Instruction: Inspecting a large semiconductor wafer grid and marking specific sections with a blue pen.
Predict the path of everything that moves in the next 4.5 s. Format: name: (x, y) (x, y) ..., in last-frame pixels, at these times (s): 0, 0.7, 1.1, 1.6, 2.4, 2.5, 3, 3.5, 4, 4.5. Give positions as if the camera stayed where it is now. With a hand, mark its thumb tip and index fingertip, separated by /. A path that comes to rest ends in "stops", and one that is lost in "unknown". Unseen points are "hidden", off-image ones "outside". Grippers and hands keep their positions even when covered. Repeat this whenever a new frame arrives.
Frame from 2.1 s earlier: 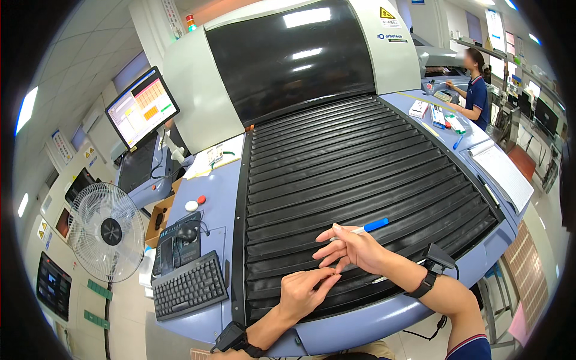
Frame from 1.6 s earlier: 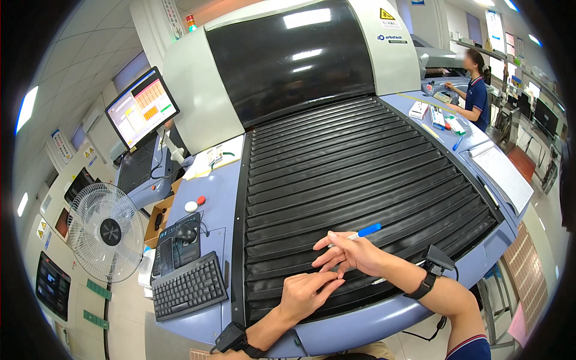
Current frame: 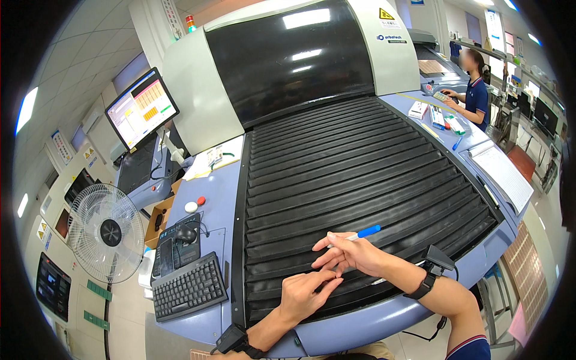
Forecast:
white pen with blue cap: (355, 237) (357, 235) (359, 232) (361, 232) (362, 231) (364, 229) (374, 219) (364, 231) (380, 189) (399, 176)
copper grid panel: hidden hidden hidden hidden (302, 115) (302, 115) (302, 115) (326, 197) (334, 148) (344, 153)
left hand: (338, 279)/(334, 278) (341, 282)/(338, 277) (337, 279)/(336, 274) (334, 277)/(333, 271) (332, 277)/(331, 274) (331, 277)/(330, 274) (271, 244)/(249, 224) (249, 233)/(230, 221) (262, 237)/(244, 217) (280, 242)/(263, 222)

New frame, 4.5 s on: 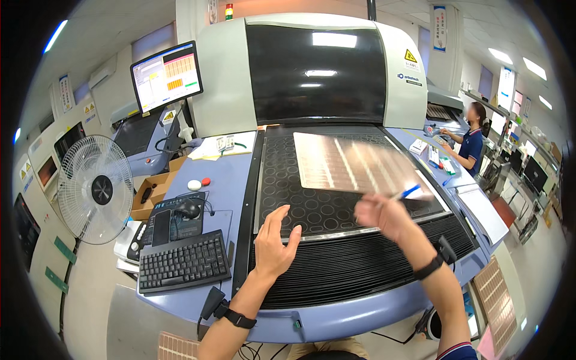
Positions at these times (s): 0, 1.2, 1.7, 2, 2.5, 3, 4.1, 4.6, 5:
white pen with blue cap: (402, 194) (356, 249) (351, 250) (345, 249) (364, 235) (360, 246) (348, 238) (348, 243) (350, 244)
copper grid panel: (360, 166) (341, 202) (350, 200) (352, 203) (355, 195) stops
left hand: (299, 229)/(287, 207) (288, 244)/(271, 239) (263, 259)/(246, 243) (174, 286)/(157, 279) (265, 266)/(258, 249) (335, 263)/(337, 256) (281, 248)/(268, 234) (289, 252)/(276, 237) (289, 254)/(276, 238)
right hand: (378, 192)/(365, 197) (343, 248)/(345, 233) (341, 250)/(343, 235) (337, 251)/(340, 234) (346, 220)/(338, 214) (339, 231)/(329, 228) (345, 230)/(351, 225) (345, 237)/(351, 231) (343, 239)/(351, 234)

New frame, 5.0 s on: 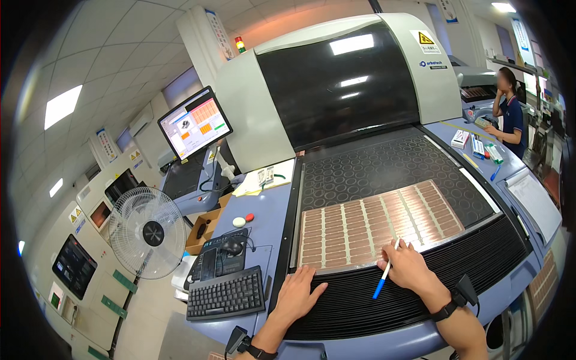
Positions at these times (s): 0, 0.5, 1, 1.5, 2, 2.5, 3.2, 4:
left hand: (324, 284)/(312, 269) (290, 290)/(276, 275) (214, 312)/(205, 306) (355, 294)/(354, 279) (359, 292)/(361, 285) stops
right hand: (379, 264)/(388, 257) (375, 267)/(383, 257) (374, 267)/(383, 258) (361, 267)/(359, 256) (368, 258)/(358, 260) stops

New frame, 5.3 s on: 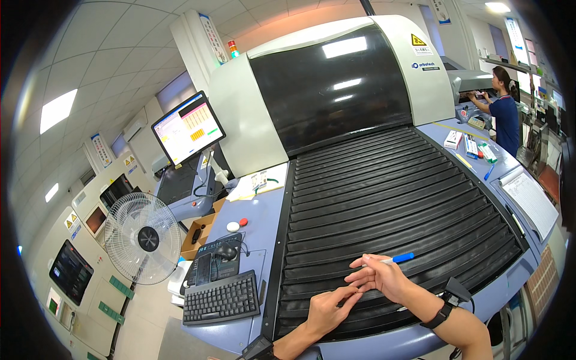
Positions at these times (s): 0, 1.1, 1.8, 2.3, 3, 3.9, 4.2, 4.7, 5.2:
white pen with blue cap: (392, 260) (388, 259) (388, 259) (387, 260) (394, 259) (385, 253) (409, 334) (447, 294) (435, 318)
copper grid panel: (364, 212) (364, 212) (364, 212) (364, 212) (364, 212) (369, 224) (283, 307) (302, 316) (304, 319)
left hand: (357, 296)/(354, 290) (362, 299)/(360, 293) (363, 301)/(360, 296) (361, 299)/(360, 294) (330, 271)/(316, 256) (288, 259)/(267, 248) (260, 333)/(243, 317) (246, 354)/(230, 343) (231, 351)/(225, 338)
right hand: (365, 256)/(353, 266) (365, 256)/(351, 269) (364, 256)/(352, 270) (364, 257)/(351, 270) (372, 247)/(365, 253) (378, 250)/(384, 237) (394, 322)/(393, 295) (416, 309)/(414, 309) (408, 319)/(409, 319)

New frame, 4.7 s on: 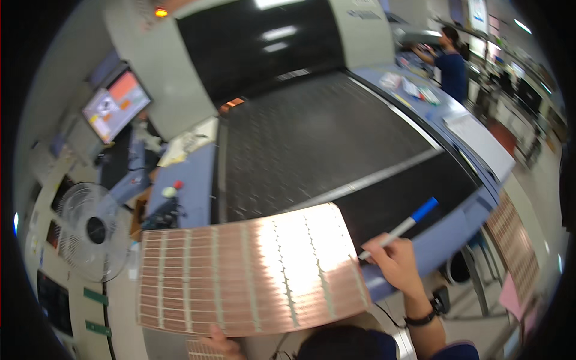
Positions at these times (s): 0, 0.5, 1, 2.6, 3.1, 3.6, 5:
white pen with blue cap: (400, 229) (391, 256) (391, 254) (391, 251) (411, 240) (427, 237) hidden
copper grid panel: (252, 273) (254, 275) (254, 274) (252, 276) (253, 280) outside outside
left hand: (212, 325)/(195, 318) (196, 326)/(187, 314) (197, 326)/(188, 319) (194, 328)/(182, 310) (186, 337)/(181, 320) outside outside
right hand: (368, 248)/(366, 248) (361, 260)/(363, 259) (360, 261)/(362, 261) (363, 261)/(365, 262) (380, 255)/(381, 256) (404, 243)/(408, 247) (510, 223)/(514, 219)

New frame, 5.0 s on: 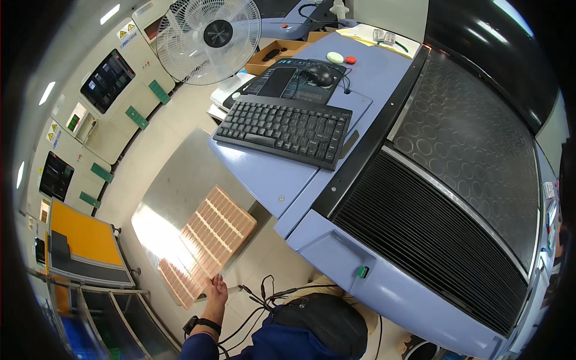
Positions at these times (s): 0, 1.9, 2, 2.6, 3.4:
white pen with blue cap: hidden hidden hidden (441, 351) (464, 354)
copper grid panel: (205, 245) (230, 216) stops
copper grid panel: hidden hidden hidden (537, 252) (506, 234)
left hand: (203, 278)/(214, 275) (288, 224)/(293, 213) (290, 224)/(294, 213) (299, 230)/(303, 216) (296, 232)/(300, 221)

